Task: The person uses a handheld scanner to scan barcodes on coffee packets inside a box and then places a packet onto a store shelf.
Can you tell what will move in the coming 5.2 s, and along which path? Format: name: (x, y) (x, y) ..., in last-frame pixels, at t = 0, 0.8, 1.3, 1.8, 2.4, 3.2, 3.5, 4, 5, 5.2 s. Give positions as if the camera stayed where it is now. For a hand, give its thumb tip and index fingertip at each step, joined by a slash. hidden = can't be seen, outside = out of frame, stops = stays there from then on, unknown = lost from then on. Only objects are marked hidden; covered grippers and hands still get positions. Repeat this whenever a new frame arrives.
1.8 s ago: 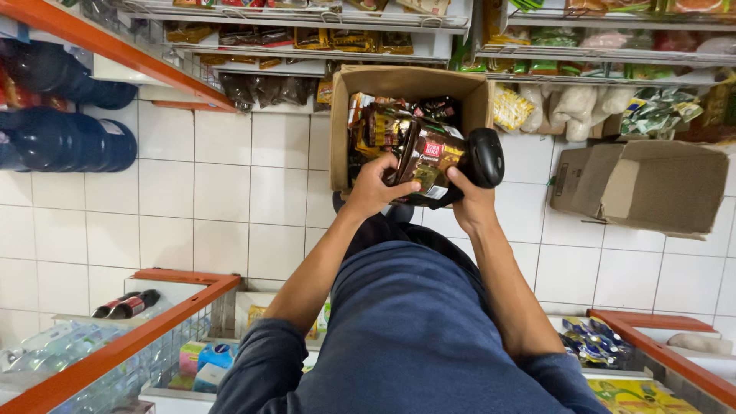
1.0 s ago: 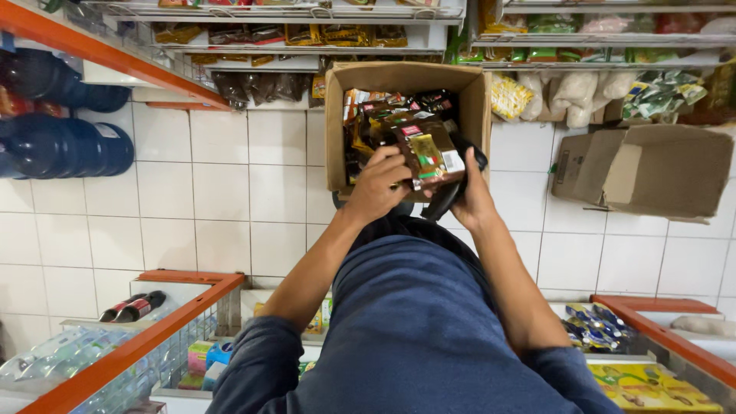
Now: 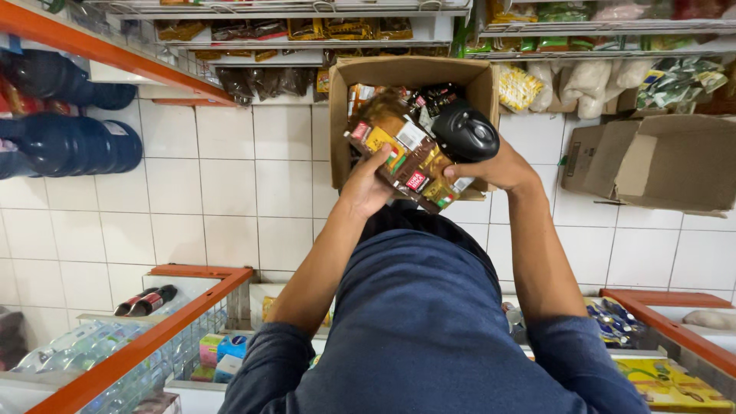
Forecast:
black handheld barcode scanner: (466, 133) (467, 167) (458, 176) (454, 173) (431, 175) (463, 177) (476, 157) (482, 148) (460, 128) (450, 121)
bundle of brown and gold coffee packets: (405, 155) (378, 134) (375, 135) (380, 136) (394, 135) (418, 147) (438, 174) (430, 168) (404, 140) (397, 134)
left hand: (386, 147)/(399, 137) (347, 132)/(366, 123) (343, 134)/(362, 124) (349, 134)/(368, 125) (400, 146)/(401, 137) (413, 173)/(406, 158) (417, 202)/(426, 185) (383, 156)/(395, 146) (425, 164)/(404, 130) (409, 148)/(387, 125)
right hand: (448, 174)/(447, 128) (446, 176)/(446, 172) (435, 189)/(436, 189) (432, 185)/(432, 189) (410, 188)/(413, 187) (462, 162)/(443, 171) (464, 155)/(449, 155) (455, 181)/(459, 149) (432, 159)/(444, 136) (427, 144)/(442, 121)

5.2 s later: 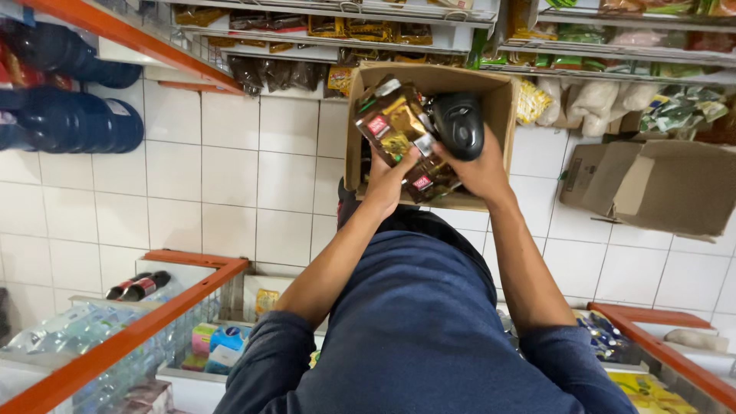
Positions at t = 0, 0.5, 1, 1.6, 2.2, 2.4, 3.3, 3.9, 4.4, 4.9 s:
black handheld barcode scanner: (459, 127) (461, 168) (431, 169) (393, 155) (453, 141) (455, 141) (344, 67) (305, 88) (364, 82) (400, 106)
bundle of brown and gold coffee packets: (404, 136) (384, 116) (373, 105) (358, 97) (399, 103) (401, 116) (279, 111) (258, 110) (318, 116) (338, 125)
left hand: (415, 150)/(393, 125) (360, 106)/(376, 103) (350, 103)/(366, 99) (374, 124)/(387, 128) (391, 165)/(380, 115) (390, 162)/(375, 117) (273, 134)/(235, 97) (241, 137)/(206, 110) (239, 175)/(219, 101) (337, 143)/(342, 121)
right hand: (434, 148)/(450, 126) (435, 175)/(439, 175) (408, 175)/(413, 172) (368, 164)/(371, 162) (415, 143)/(429, 138) (417, 143)/(431, 138) (322, 89)/(338, 61) (298, 80)/(285, 95) (343, 110)/(344, 98) (371, 120)/(391, 114)

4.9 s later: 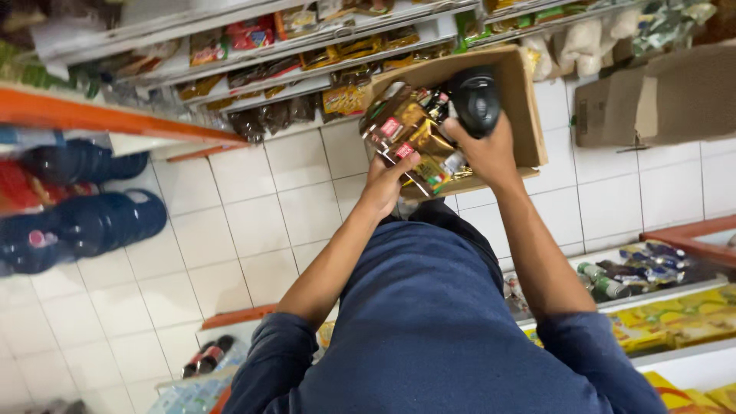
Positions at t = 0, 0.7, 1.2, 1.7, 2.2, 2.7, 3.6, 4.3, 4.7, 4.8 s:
black handheld barcode scanner: (474, 102) (488, 164) (552, 115) (526, 96) (462, 81) (420, 114) (421, 143) hidden hidden hidden
bundle of brown and gold coffee packets: (412, 140) (413, 121) (447, 101) (436, 93) (373, 66) (350, 105) (371, 157) (268, 128) (39, 122) outside
left hand: (416, 157)/(409, 135) (424, 137)/(411, 119) (474, 165)/(463, 134) (481, 157)/(459, 119) (405, 146)/(325, 73) (336, 165)/(305, 94) (363, 159)/(355, 134) (278, 191)/(212, 148) (11, 202)/outside outside
right hand: (448, 125)/(464, 112) (468, 173)/(468, 169) (522, 137)/(530, 114) (487, 119)/(494, 105) (415, 101)/(428, 74) (384, 132)/(397, 112) (415, 168)/(423, 144) (284, 180)/(274, 103) (47, 190)/(5, 98) outside

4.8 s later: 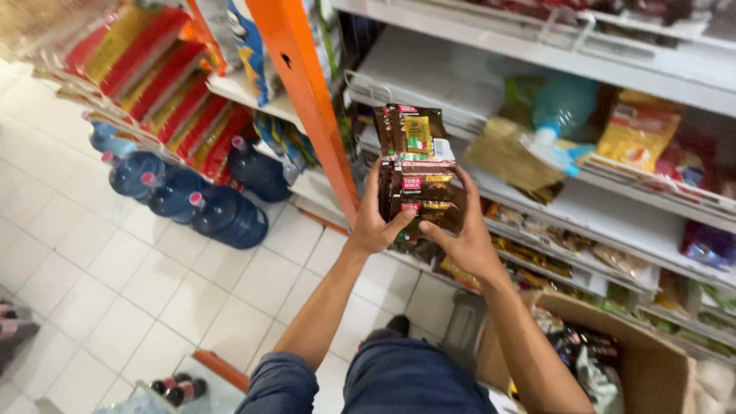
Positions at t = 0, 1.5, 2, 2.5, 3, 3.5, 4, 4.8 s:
bundle of brown and gold coffee packets: (416, 170) (391, 64) (396, 58) (409, 50) (409, 50) (409, 50) hidden hidden
blue spray bottle: (560, 115) (560, 115) (560, 115) (560, 115) (560, 115) (588, 238) (596, 338) (559, 340)
yellow-tan cloth: (514, 159) (514, 159) (514, 159) (514, 159) (528, 159) (494, 214) (516, 348) (551, 353)
left hand: (415, 209)/(385, 155) (370, 60)/(356, 44) (376, 63)/(365, 44) (486, 143)/(485, 113) (535, 142)/(523, 139) (491, 215)/(492, 210) (537, 341)/(533, 341) (595, 359)/(590, 353)
right hand: (423, 225)/(457, 167) (386, 78)/(411, 60) (393, 86)/(395, 75) (528, 165)/(559, 163) (580, 147)/(617, 121) (619, 286)/(635, 283) (622, 382)/(635, 375) (613, 363)/(618, 353)

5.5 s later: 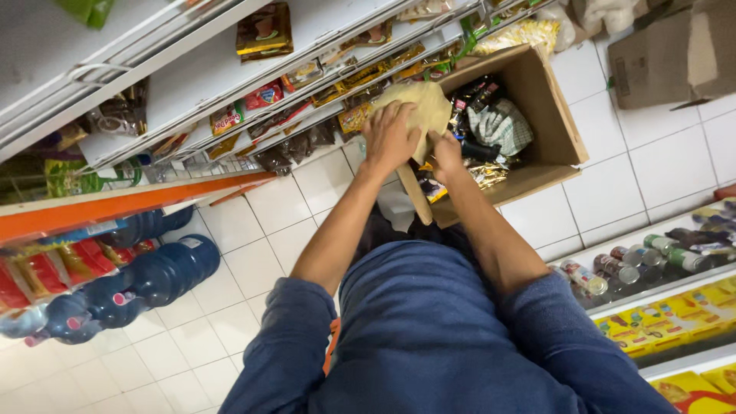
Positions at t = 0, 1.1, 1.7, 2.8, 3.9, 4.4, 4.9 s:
yellow-tan cloth: (416, 112) (400, 106) stops
green and white checked cloth: (500, 127) (486, 120) (499, 135) (517, 143) (544, 130) (500, 163) (495, 155)
bundle of black coffee packets: (477, 95) (477, 95) (477, 95) (486, 107) (480, 138) (480, 142) (462, 153)
left hand: (418, 131)/(414, 106) (449, 137)/(451, 127) (507, 164)/(491, 130) (502, 122)/(501, 113) (497, 158)/(488, 144) (503, 156)/(493, 122) (502, 174)/(497, 166)
right hand: (430, 131)/(427, 127) (479, 140)/(491, 123) (553, 126)/(542, 129) (549, 141)/(565, 125) (590, 132)/(603, 118) (540, 186)/(551, 160) (537, 181)/(541, 157)

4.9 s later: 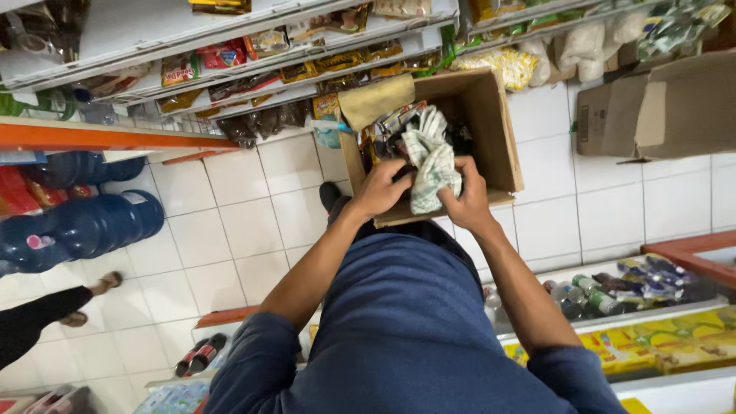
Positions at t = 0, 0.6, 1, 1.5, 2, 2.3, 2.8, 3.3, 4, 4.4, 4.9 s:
green and white checked cloth: (431, 163) (433, 174) (422, 168) (465, 148) (559, 102) (596, 85) (671, 58) (684, 49) (615, 27) (591, 25) (530, 85)
bundle of black coffee packets: (400, 155) (398, 170) (381, 176) (419, 167) (507, 138) (578, 112) (675, 28) (655, 11) (573, 50) (579, 87) (542, 120)
left hand: (415, 175)/(415, 168) (383, 158)/(393, 155) (371, 160)/(388, 156) (404, 147)/(422, 146) (487, 120)/(502, 110) (552, 96)/(562, 82) (656, 28)/(653, 14) outside (563, 48)/(560, 48) (559, 67)/(568, 84) (518, 133)/(527, 136)
right hand: (440, 187)/(447, 164) (436, 187)/(441, 170) (427, 189)/(428, 168) (478, 162)/(470, 160) (571, 117)/(563, 99) (598, 97)/(588, 74) (686, 38)/(666, 19) (701, 46)/(686, 17) (649, 32)/(621, 10) (632, 25)/(611, 13) (563, 79)/(534, 76)

